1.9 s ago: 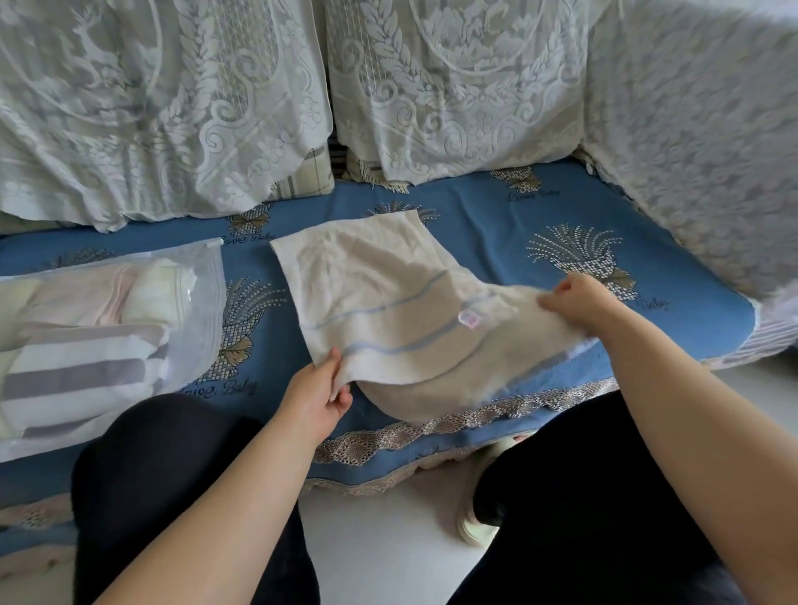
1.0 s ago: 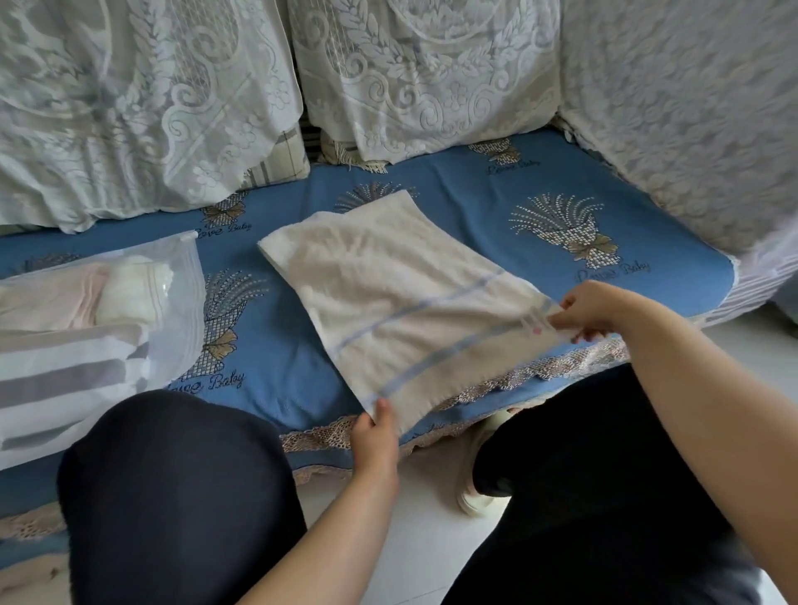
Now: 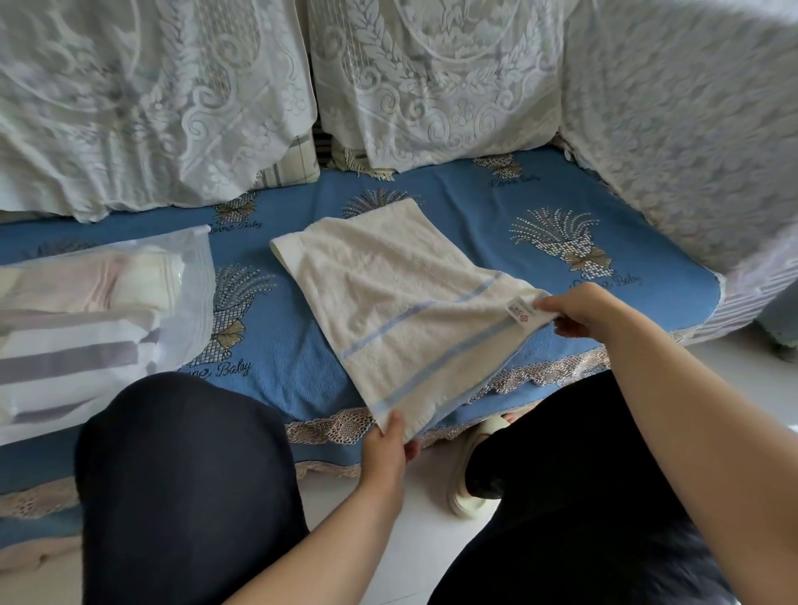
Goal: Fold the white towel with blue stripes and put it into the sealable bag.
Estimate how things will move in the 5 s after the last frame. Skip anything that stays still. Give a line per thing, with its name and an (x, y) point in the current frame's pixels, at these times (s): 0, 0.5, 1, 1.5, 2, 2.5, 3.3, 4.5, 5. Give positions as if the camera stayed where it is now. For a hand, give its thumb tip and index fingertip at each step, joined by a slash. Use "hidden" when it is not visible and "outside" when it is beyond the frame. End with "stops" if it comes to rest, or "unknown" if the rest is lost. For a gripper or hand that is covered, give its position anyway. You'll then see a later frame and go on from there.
white towel with blue stripes: (401, 306) (386, 244) (352, 156) (362, 210) (333, 164) (368, 281) (360, 275) (365, 285) (355, 295)
left hand: (398, 411)/(408, 419) (282, 235)/(268, 234) (145, 57)/(146, 17) outside (207, 168)/(215, 189) (274, 268)/(282, 278) (285, 321)/(275, 281) (273, 265)/(267, 269) (292, 287)/(280, 297)
right hand: (530, 303)/(546, 315) (534, 191)/(547, 204) outside outside (458, 138)/(460, 152) (451, 258)/(452, 269) (386, 342)/(372, 294) (440, 238)/(441, 246) (390, 254)/(396, 231)

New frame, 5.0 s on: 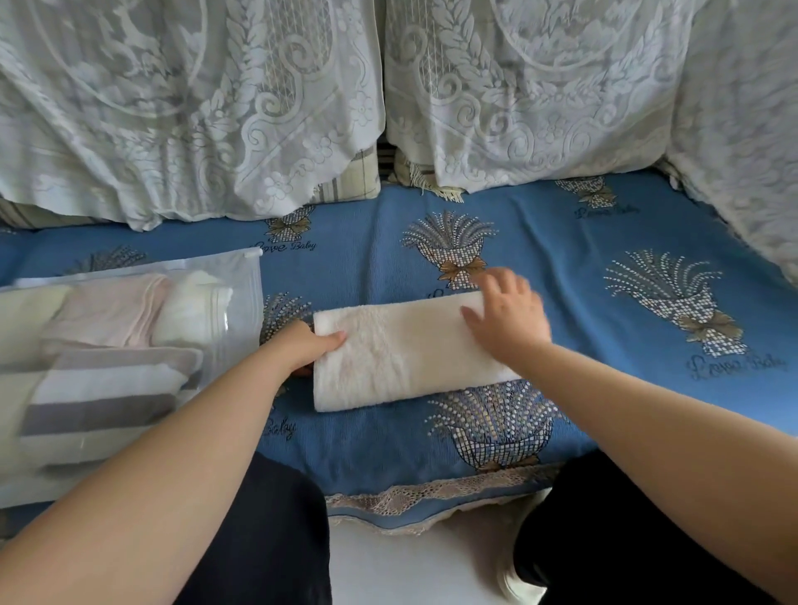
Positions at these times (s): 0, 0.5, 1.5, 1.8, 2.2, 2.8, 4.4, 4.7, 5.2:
white towel with blue stripes: (418, 349) (438, 335) (472, 331) (508, 314) (525, 323) (388, 343) (158, 335) (158, 329) (141, 345)
translucent sealable plastic bag: (90, 364) (90, 364) (90, 364) (90, 364) (90, 364) (90, 364) (51, 386) (52, 387) (46, 384)
left hand: (347, 334)/(332, 340) (357, 340)/(357, 338) (468, 335)/(404, 294) (508, 359)/(466, 281) (482, 337)/(452, 323) (369, 292)/(385, 291) (184, 338)/(176, 304) (195, 356)/(163, 336) (204, 391)/(187, 328)
right hand: (464, 306)/(473, 276) (377, 363)/(381, 325) (430, 312)/(441, 313) (498, 290)/(503, 299) (548, 294)/(564, 318) (394, 307)/(385, 319) (223, 341)/(216, 345) (272, 291)/(225, 331) (272, 276)/(184, 324)

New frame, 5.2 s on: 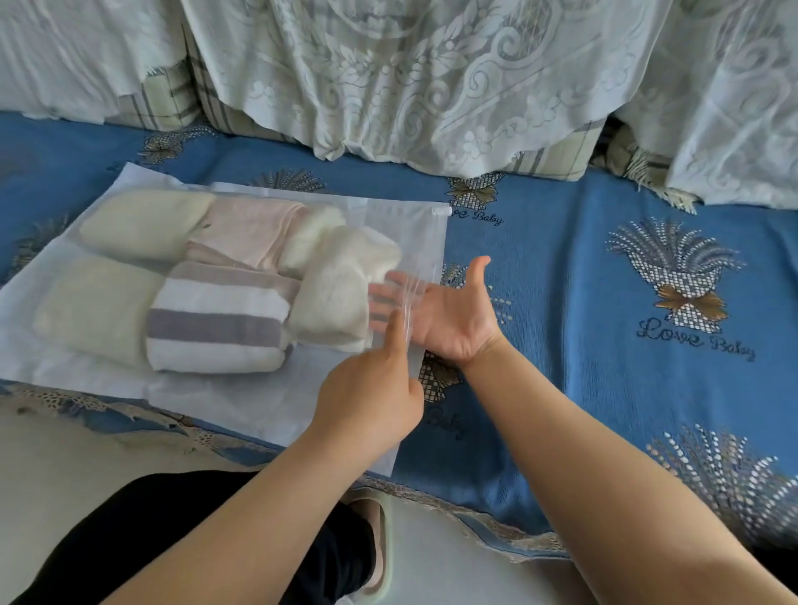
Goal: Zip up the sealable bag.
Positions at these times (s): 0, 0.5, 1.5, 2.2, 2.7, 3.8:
white towel with blue stripes: (339, 289) (358, 293) stops
translucent sealable plastic bag: (224, 289) (209, 294) (231, 277) (233, 273) (234, 273) (196, 303)
left hand: (399, 364)/(398, 289) (407, 308)/(402, 301) (430, 206)/(434, 218) (430, 209)/(424, 221) (424, 206)/(416, 217) (421, 286)/(414, 273)
right hand: (483, 252)/(376, 277) (453, 270)/(424, 291) (440, 215)/(438, 225) (420, 220)/(422, 227) (406, 291)/(404, 298) (396, 385)/(390, 393)

